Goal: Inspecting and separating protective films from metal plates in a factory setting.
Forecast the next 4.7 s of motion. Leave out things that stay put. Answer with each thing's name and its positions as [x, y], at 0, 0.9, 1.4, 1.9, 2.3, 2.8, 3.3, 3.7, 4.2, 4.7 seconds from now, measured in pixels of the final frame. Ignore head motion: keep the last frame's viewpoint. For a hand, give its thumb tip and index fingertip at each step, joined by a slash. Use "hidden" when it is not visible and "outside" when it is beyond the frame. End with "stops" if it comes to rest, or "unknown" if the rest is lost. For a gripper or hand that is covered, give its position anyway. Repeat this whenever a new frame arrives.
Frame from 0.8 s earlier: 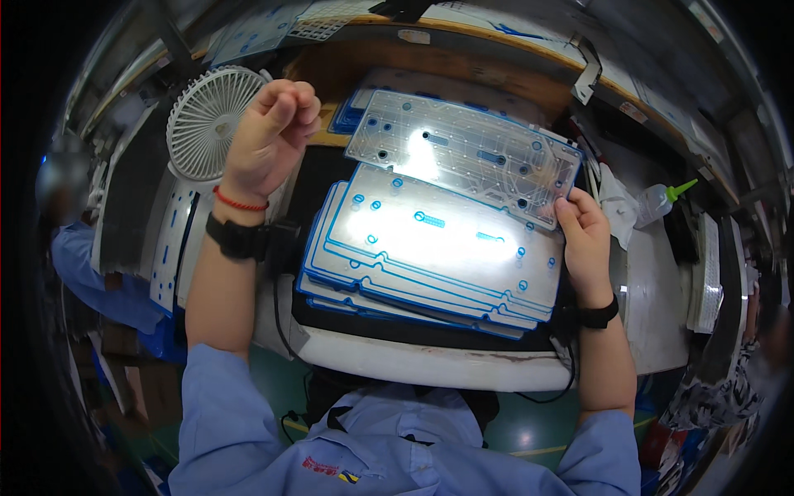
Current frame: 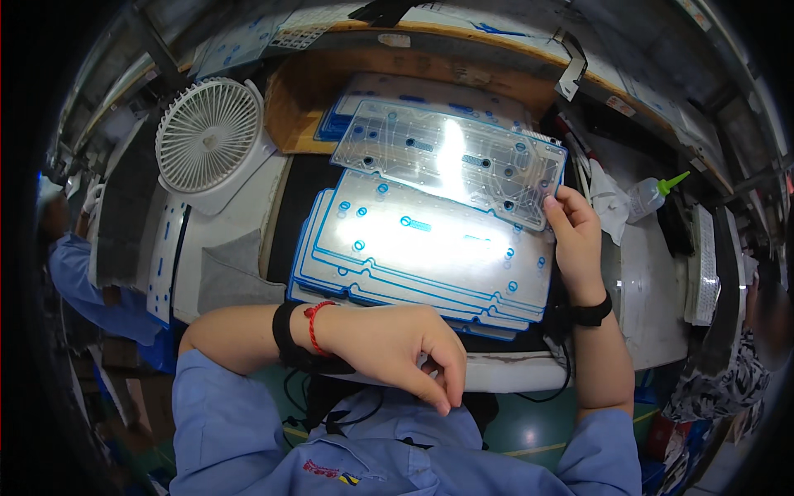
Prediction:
clear plastic sheet with blue markings: [449, 157] [448, 157] [447, 157] [447, 158] [447, 157] [447, 157] [443, 148] [438, 198] [441, 198] [435, 189]
left hand: [441, 409]/[450, 404] [440, 421]/[451, 414] [440, 420]/[450, 417] [445, 415]/[452, 411] [445, 414]/[450, 411] [438, 418]/[450, 415] [440, 423]/[441, 432] [434, 432]/[454, 428] [329, 104]/[339, 129] [347, 137]/[350, 154]
right hand: [547, 201]/[540, 190] [550, 203]/[543, 192] [550, 202]/[543, 191] [550, 203]/[542, 192] [549, 202]/[542, 191] [550, 202]/[543, 191] [562, 203]/[553, 193] [546, 205]/[554, 172] [546, 207]/[555, 169] [545, 207]/[549, 181]

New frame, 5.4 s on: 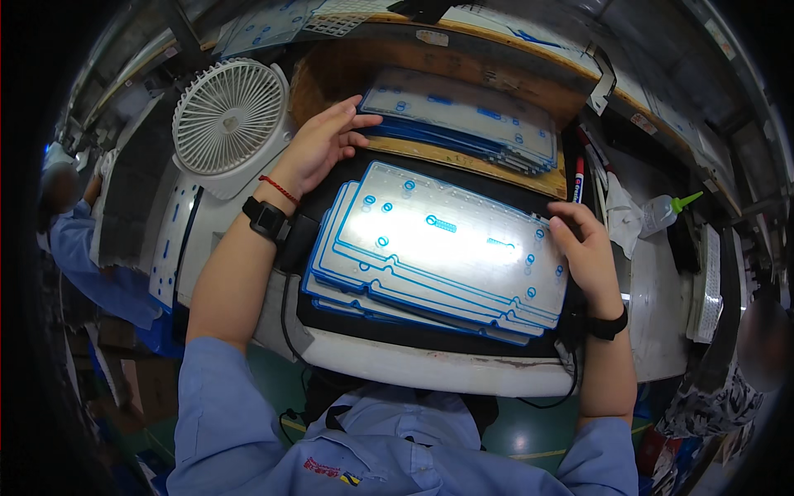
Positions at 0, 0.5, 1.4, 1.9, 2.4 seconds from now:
clear plastic sheet with blue markings: [457, 231] [461, 220] [470, 173] [480, 139] [469, 177]
left hand: [349, 107]/[361, 100] [374, 133]/[396, 138] [373, 129]/[379, 136] [363, 120]/[372, 120] [362, 119]/[375, 111]
right hand: [558, 220]/[556, 205] [562, 218]/[561, 211] [586, 205]/[577, 198] [590, 207]/[582, 202] [579, 210]/[585, 187]

